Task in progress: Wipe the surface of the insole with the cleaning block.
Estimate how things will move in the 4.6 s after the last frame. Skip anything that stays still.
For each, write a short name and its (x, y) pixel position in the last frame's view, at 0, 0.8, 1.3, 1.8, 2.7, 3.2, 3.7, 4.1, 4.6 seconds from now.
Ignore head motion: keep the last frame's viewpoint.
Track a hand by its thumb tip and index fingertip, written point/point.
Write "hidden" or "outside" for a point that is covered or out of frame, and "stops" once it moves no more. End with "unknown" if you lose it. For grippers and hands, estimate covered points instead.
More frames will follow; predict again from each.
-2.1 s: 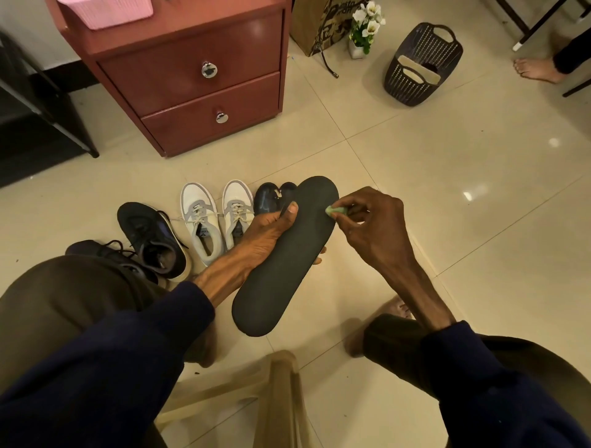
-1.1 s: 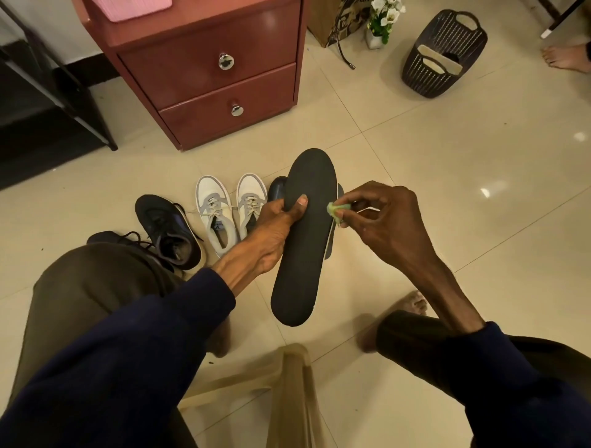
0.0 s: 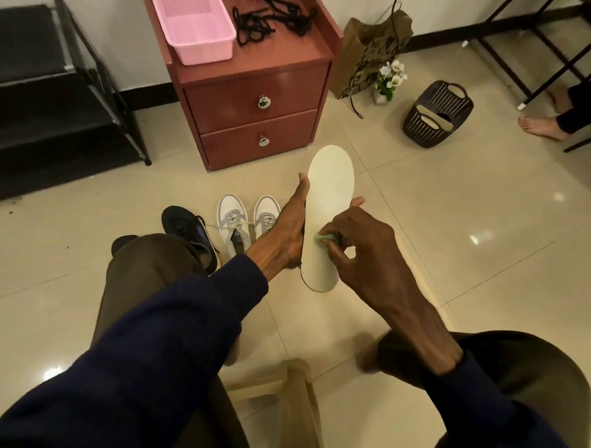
dark insole with white underside: (326, 218) (334, 249) (333, 246) (330, 246) (340, 266) (341, 262) (342, 256) (334, 253) (331, 238)
small green cleaning block: (324, 238) (351, 285) (327, 287) (326, 270) (375, 224) (397, 218) (384, 224) (383, 223) (346, 245)
left hand: (306, 172)/(349, 194) (312, 180)/(372, 211) (317, 192)/(358, 216) (327, 204)/(335, 217) (346, 226)/(351, 240) unknown
right hand: (323, 248)/(320, 239) (348, 297)/(342, 292) (329, 291)/(324, 284) (332, 267)/(329, 261) (376, 226)/(375, 221) (387, 221)/(386, 216) (382, 225)/(384, 221) (379, 224)/(382, 220) (339, 253)/(341, 246)

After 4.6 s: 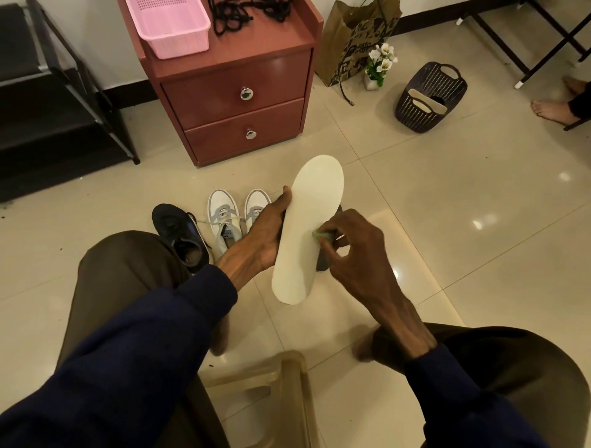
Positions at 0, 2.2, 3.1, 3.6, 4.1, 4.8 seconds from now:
dark insole with white underside: (306, 229) (331, 248) (355, 246) stops
dark insole with chalky marks: (324, 251) (324, 251) (324, 251) (324, 251) (368, 204) hidden
small green cleaning block: (322, 236) (371, 205) (373, 255) (361, 252) (360, 243) (314, 219)
left hand: (286, 187)/(313, 201) (342, 213)/(351, 241) (348, 248)/(349, 235) (331, 256)/(316, 241) (329, 248)/(323, 238) (288, 196)/(322, 222)
right hand: (316, 244)/(318, 237) (370, 206)/(373, 202) (374, 250)/(377, 250) (361, 248)/(365, 250) (359, 239)/(363, 240) (306, 233)/(309, 219)

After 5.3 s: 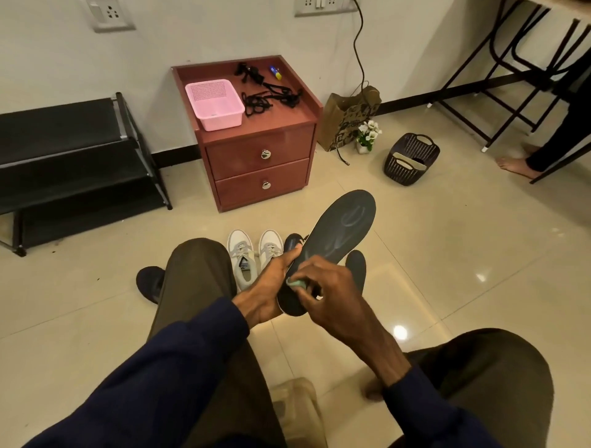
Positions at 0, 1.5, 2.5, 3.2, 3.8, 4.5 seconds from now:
dark insole with chalky marks: (324, 250) (327, 257) (331, 269) (334, 274) (332, 276) (328, 265)
small green cleaning block: (296, 283) (298, 304) (313, 281) (315, 289) (338, 265) (297, 310)
left hand: (308, 247)/(321, 262) (305, 255)/(325, 264) (313, 263)/(328, 282) (315, 267)/(330, 291) (316, 265)/(333, 288) (307, 260)/(324, 272)
right hand: (297, 288)/(293, 279) (302, 303)/(300, 296) (309, 287)/(310, 280) (314, 293)/(314, 287) (335, 267)/(338, 261) (299, 310)/(296, 303)

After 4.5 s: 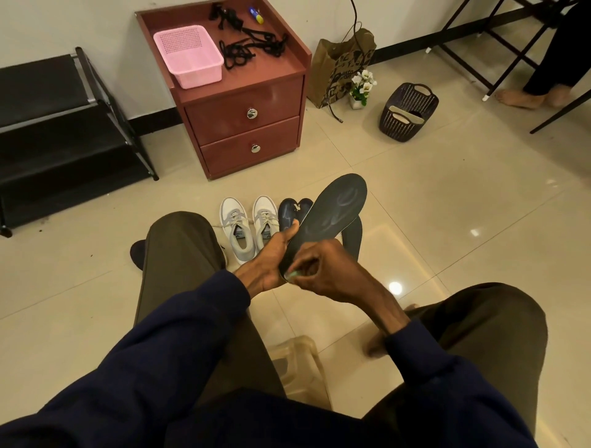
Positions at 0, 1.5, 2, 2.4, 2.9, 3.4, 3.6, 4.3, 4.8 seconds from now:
dark insole with chalky marks: (322, 227) (324, 218) (329, 227) (333, 234) (330, 233) (327, 239) (330, 237) (321, 227) (320, 224)
small green cleaning block: (293, 274) (311, 246) (303, 256) (304, 256) (316, 245) (331, 229) (297, 262) (323, 243) (322, 239)
left hand: (301, 223)/(319, 235) (298, 220)/(320, 228) (306, 225)/(324, 237) (310, 230)/(325, 250) (309, 230)/(327, 251) (308, 230)/(326, 251) (309, 232)/(323, 251) (299, 224)/(321, 237) (296, 222)/(318, 234)
right hand: (295, 275)/(292, 268) (307, 251)/(306, 245) (304, 255)/(303, 248) (306, 255)/(304, 247) (313, 247)/(314, 241) (324, 233)/(327, 228) (298, 263)/(296, 256) (320, 246)/(320, 241) (314, 248)/(314, 241)

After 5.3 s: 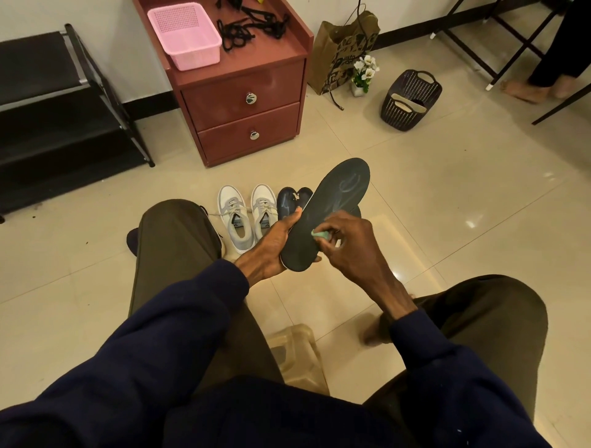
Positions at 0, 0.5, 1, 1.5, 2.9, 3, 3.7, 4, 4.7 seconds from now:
dark insole with chalky marks: (323, 213) (330, 225) (328, 230) (326, 224) (307, 251) (306, 254) stops
small green cleaning block: (320, 235) (308, 240) (331, 222) (342, 223) (338, 227) (331, 234) (338, 231) (319, 248) (337, 225)
left hand: (302, 211)/(323, 222) (309, 218)/(323, 236) (311, 221)/(327, 240) (308, 217)/(328, 232) (305, 211)/(325, 232) (304, 214)/(325, 233) (302, 212)/(325, 232) (304, 215)/(325, 234) (313, 215)/(335, 240)
right hand: (317, 239)/(317, 233) (308, 238)/(309, 231) (327, 223)/(329, 218) (334, 228)/(337, 222) (335, 233)/(334, 228) (330, 239)/(327, 235) (339, 235)/(337, 232) (315, 251)/(316, 248) (331, 232)/(330, 227)

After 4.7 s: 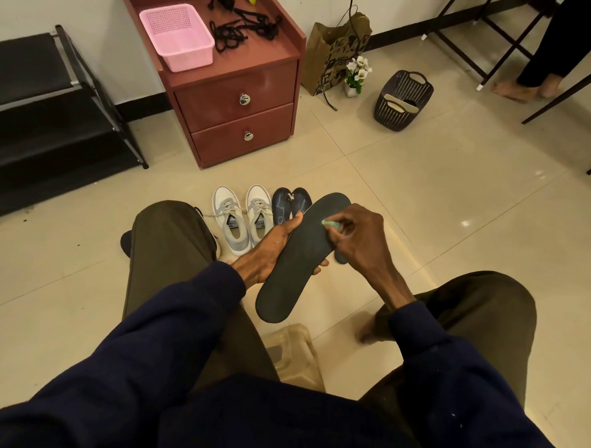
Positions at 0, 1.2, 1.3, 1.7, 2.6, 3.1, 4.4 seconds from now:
dark insole with chalky marks: (300, 257) (297, 264) (297, 266) (297, 267) (302, 269) (302, 268) (307, 247)
small green cleaning block: (331, 224) (339, 221) (323, 234) (315, 229) (347, 208) (344, 210) (292, 253)
left hand: (307, 215)/(329, 239) (305, 213)/(331, 240) (305, 213)/(329, 241) (307, 216)/(331, 240) (313, 220)/(334, 247) (310, 223)/(333, 245) (305, 217)/(318, 227)
right hand: (325, 231)/(324, 226) (330, 228)/(330, 224) (321, 236)/(320, 231) (313, 229)/(311, 227) (341, 207)/(345, 204) (339, 209)/(342, 207) (294, 249)/(293, 243)

